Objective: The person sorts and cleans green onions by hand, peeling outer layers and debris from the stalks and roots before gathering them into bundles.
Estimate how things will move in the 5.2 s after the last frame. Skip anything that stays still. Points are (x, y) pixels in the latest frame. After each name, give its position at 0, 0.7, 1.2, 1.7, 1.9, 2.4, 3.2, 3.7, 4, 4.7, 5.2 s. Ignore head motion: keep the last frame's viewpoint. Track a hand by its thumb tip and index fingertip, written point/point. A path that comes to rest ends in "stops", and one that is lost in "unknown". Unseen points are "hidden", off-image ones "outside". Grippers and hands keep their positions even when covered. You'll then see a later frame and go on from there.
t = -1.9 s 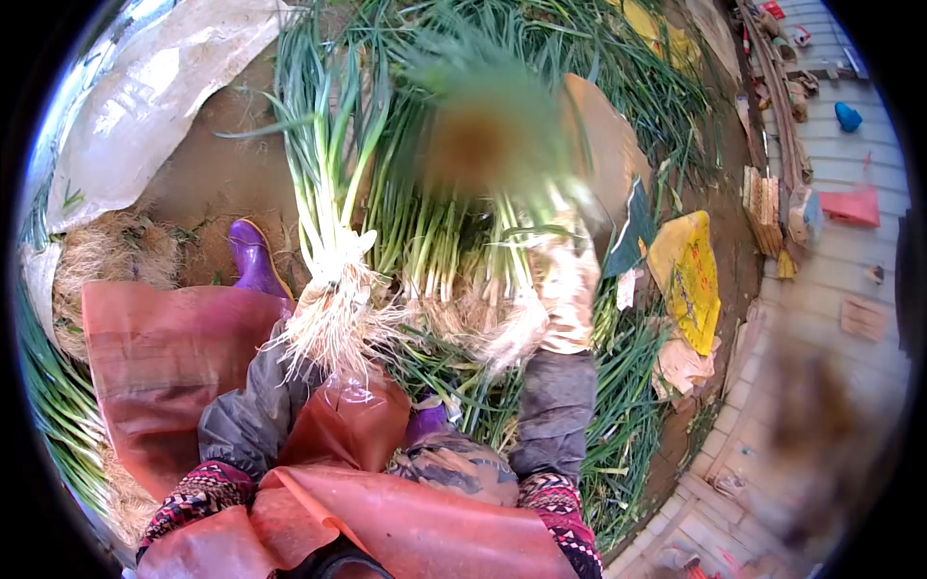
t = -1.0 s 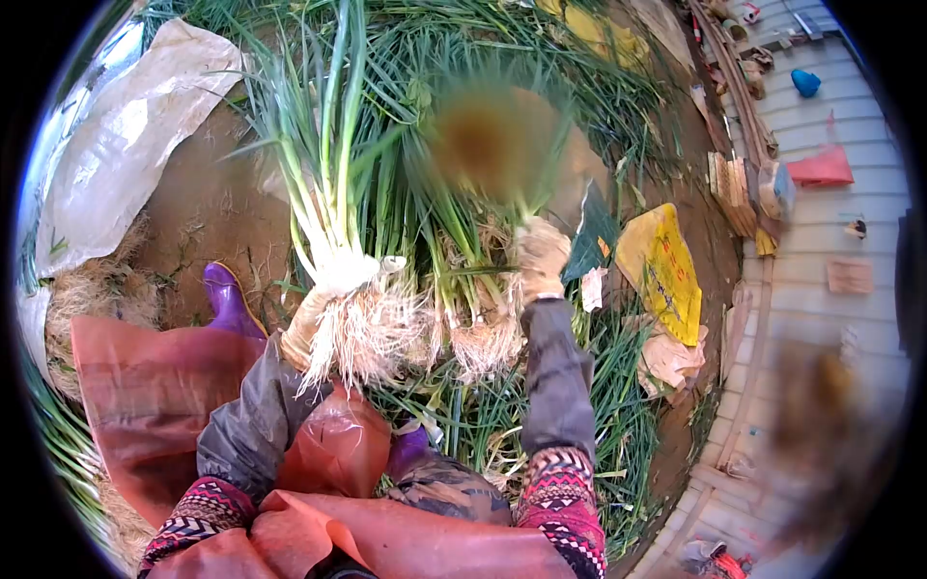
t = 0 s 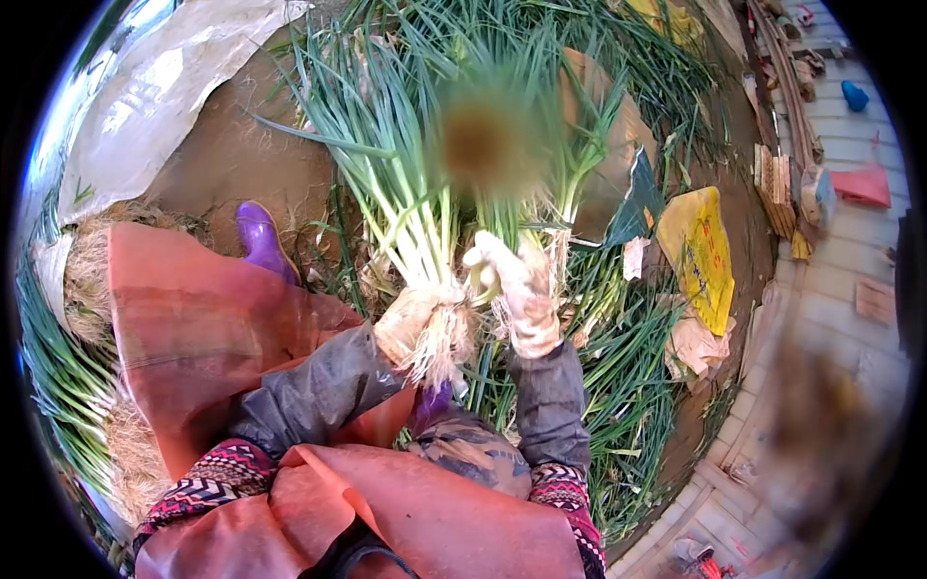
bunch of green onions: (406, 210) (403, 196) (383, 194) (402, 203) (413, 222) (397, 186) (422, 223) (414, 215) (409, 212) (399, 213) (393, 214)
left hand: (456, 287)/(465, 288) (418, 297)/(443, 293) (371, 279)/(409, 264) (417, 305)/(445, 301) (442, 335)/(464, 334) (398, 293)/(434, 276) (445, 312)/(471, 318) (426, 305)/(453, 304) (423, 305)/(448, 305) (419, 299)/(448, 297) (398, 302)/(430, 307)
right hand: (485, 242)/(482, 248) (454, 233)/(430, 244) (562, 276)/(566, 283) (517, 264)/(493, 257) (477, 286)/(460, 274) (581, 429)/(580, 431) (487, 259)/(488, 270) (502, 247)/(481, 248) (476, 352)/(489, 338) (537, 372)/(538, 368) (435, 286)/(431, 287)

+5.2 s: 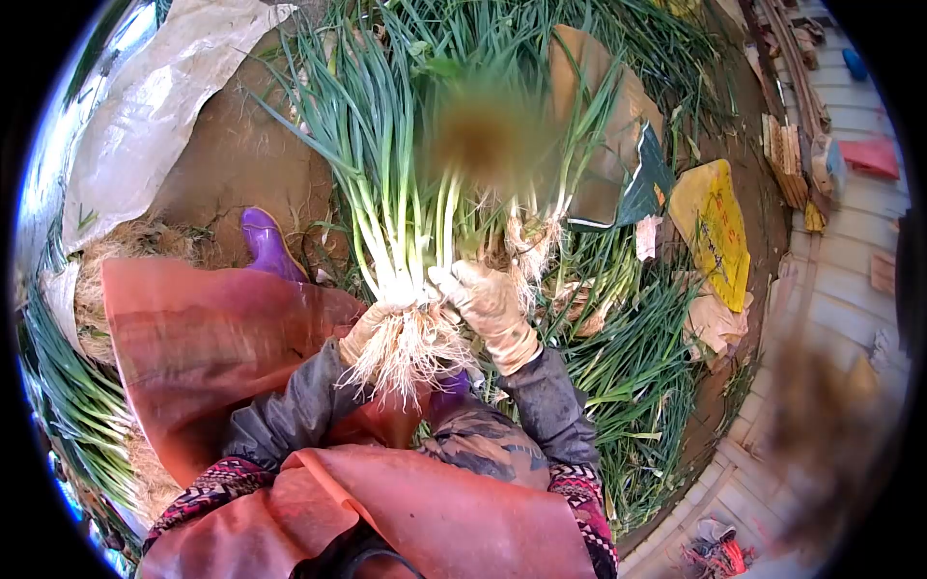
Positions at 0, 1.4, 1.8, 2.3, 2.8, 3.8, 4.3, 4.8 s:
bunch of green onions: (391, 210) (352, 196) (308, 185) (379, 212) (310, 223) (383, 230) (374, 248) (368, 257)
left hand: (403, 300)/(436, 302) (348, 280)/(376, 278) (284, 261)/(336, 241) (397, 301)/(425, 299) (300, 306)/(336, 289) (400, 328)/(425, 321) (402, 330)/(428, 324) (374, 328)/(409, 319)
right hand: (440, 281)/(436, 282) (386, 294)/(376, 270) (522, 266)/(549, 248) (466, 251)/(461, 260) (472, 387)/(473, 375) (484, 299)/(468, 291) (470, 326)/(492, 289) (525, 418)/(540, 419)

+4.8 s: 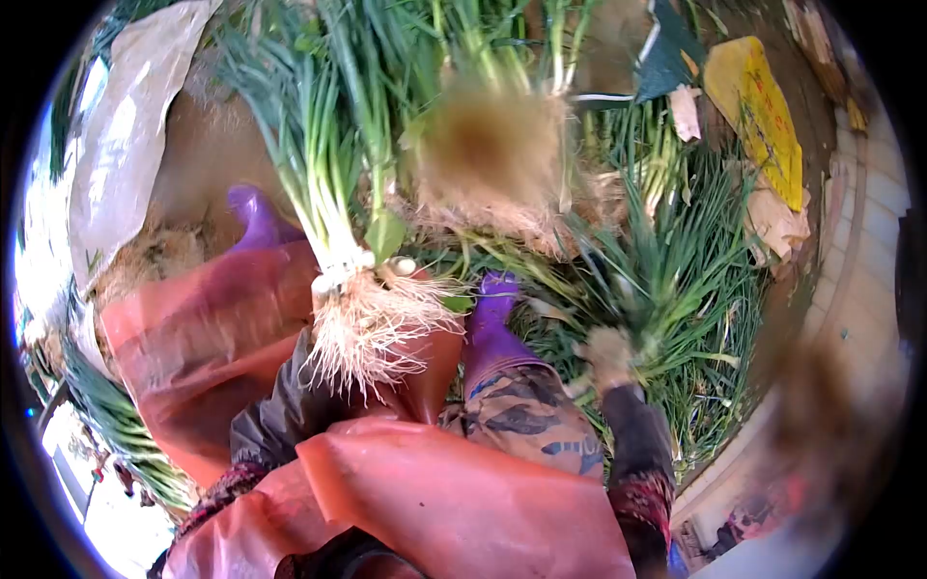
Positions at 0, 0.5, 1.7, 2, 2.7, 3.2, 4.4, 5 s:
bunch of green onions: (322, 188) (209, 213) (250, 165) (262, 164) (280, 159) (176, 136) (308, 127) (313, 129)
left hand: (345, 270)/(390, 251) (325, 288)/(377, 268) (337, 257)/(378, 229) (346, 256)/(390, 239) (315, 256)/(349, 222) (273, 262)/(317, 218) (387, 240)/(426, 227) (353, 239)/(411, 220)
right hand: (576, 346)/(593, 345) (499, 312)/(514, 254) (458, 167)/(433, 167) (393, 174)/(398, 175) (387, 180)/(368, 184) (523, 276)/(534, 257) (427, 144)/(431, 145) (512, 123)/(500, 124)

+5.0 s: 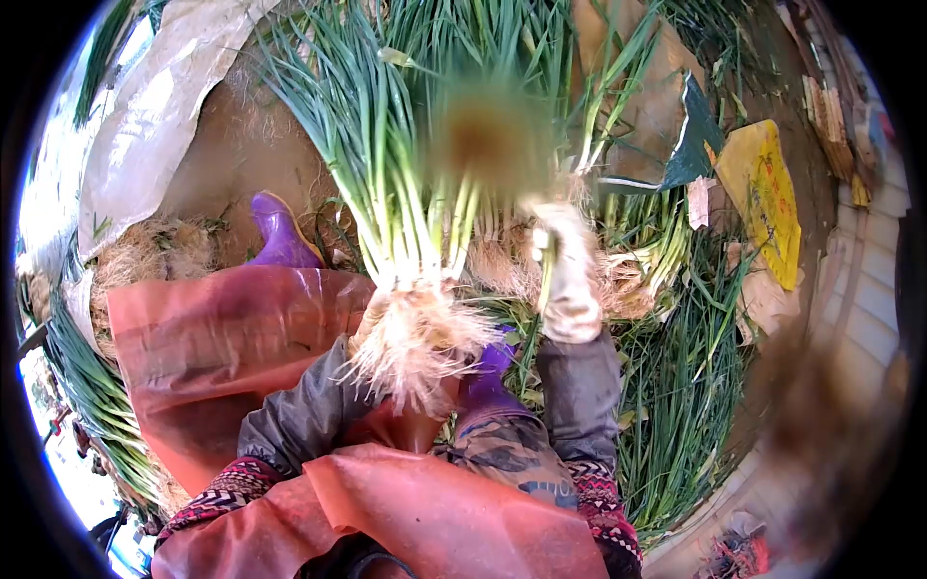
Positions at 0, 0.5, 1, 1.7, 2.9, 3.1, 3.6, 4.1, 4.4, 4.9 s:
bunch of green onions: (394, 195) (378, 192) (376, 193) (248, 512) (181, 154) (184, 143) (175, 115) stops
left hand: (384, 286)/(439, 276) (375, 287)/(419, 277) (421, 289)/(454, 293) outside (209, 177)/(221, 178) (185, 160)/(183, 171) (418, 107)/(426, 108) (475, 321)/(471, 300) (427, 344)/(441, 326) (518, 256)/(532, 257)
right hand: (551, 206)/(539, 204) (549, 314)/(532, 321) (422, 265)/(441, 230) outside/(324, 564) (418, 190)/(444, 176) (384, 205)/(444, 194) (396, 181)/(427, 149) (619, 358)/(646, 330) (616, 203)/(619, 188) (549, 195)/(519, 185)

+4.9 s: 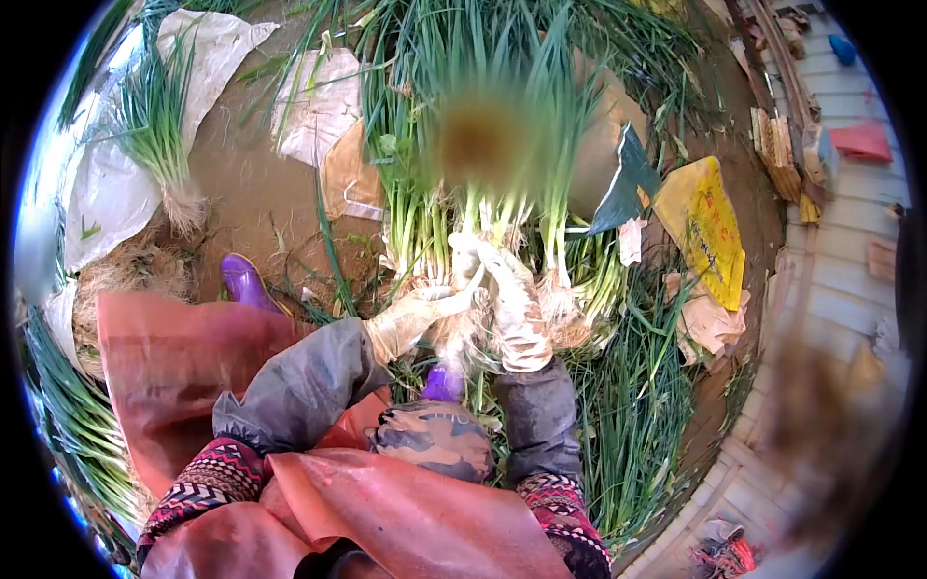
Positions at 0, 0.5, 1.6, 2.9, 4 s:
bunch of green onions: (485, 203) (454, 206) (444, 221) (417, 216) (408, 165)
left hand: (465, 296)/(477, 297) (441, 284)/(440, 258) (447, 294)/(445, 284) (416, 273)/(431, 283) (429, 235)/(442, 237)
right hand: (489, 248)/(466, 240) (473, 200)/(485, 184) (443, 214)/(439, 229) (555, 343)/(552, 344) (483, 231)/(477, 215)

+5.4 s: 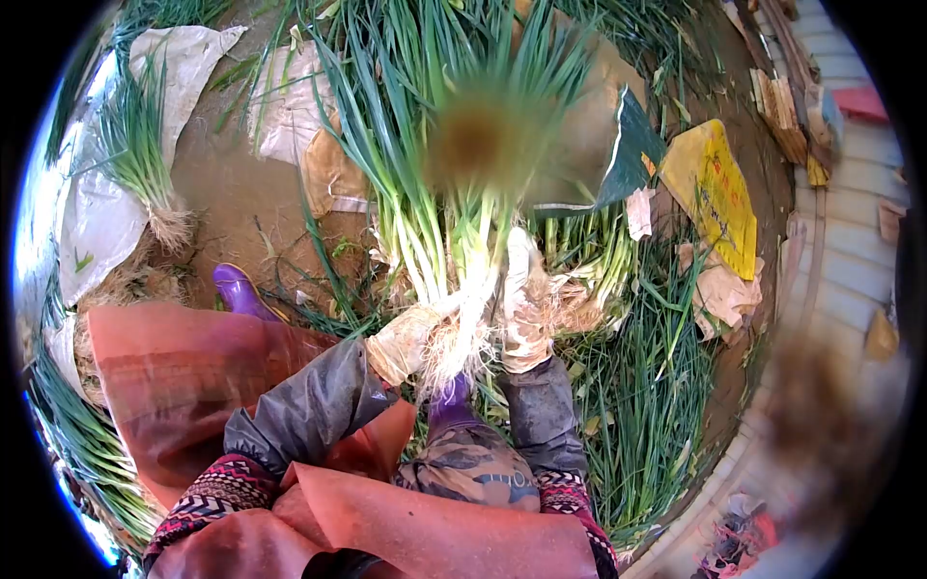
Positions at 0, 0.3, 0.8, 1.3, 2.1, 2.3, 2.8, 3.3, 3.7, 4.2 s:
bunch of green onions: (427, 210) (435, 195) (426, 187) (423, 182) (412, 179) (406, 174) (408, 205) (416, 197) (395, 192) (402, 185)
left hand: (459, 299)/(477, 301) (449, 301)/(470, 299) (467, 290)/(468, 269) (455, 272)/(464, 250) (448, 270)/(447, 246) (444, 253)/(443, 229) (416, 307)/(431, 296) (437, 300)/(449, 291) (417, 322)/(432, 311) (436, 277)/(455, 269)
right hand: (516, 240)/(502, 226) (495, 225)/(503, 219) (509, 209)/(534, 193) (468, 262)/(479, 244) (441, 209)/(462, 205) (420, 237)/(425, 234) (482, 257)/(479, 248) (461, 313)/(461, 304) (511, 204)/(541, 180) (485, 242)/(495, 229)

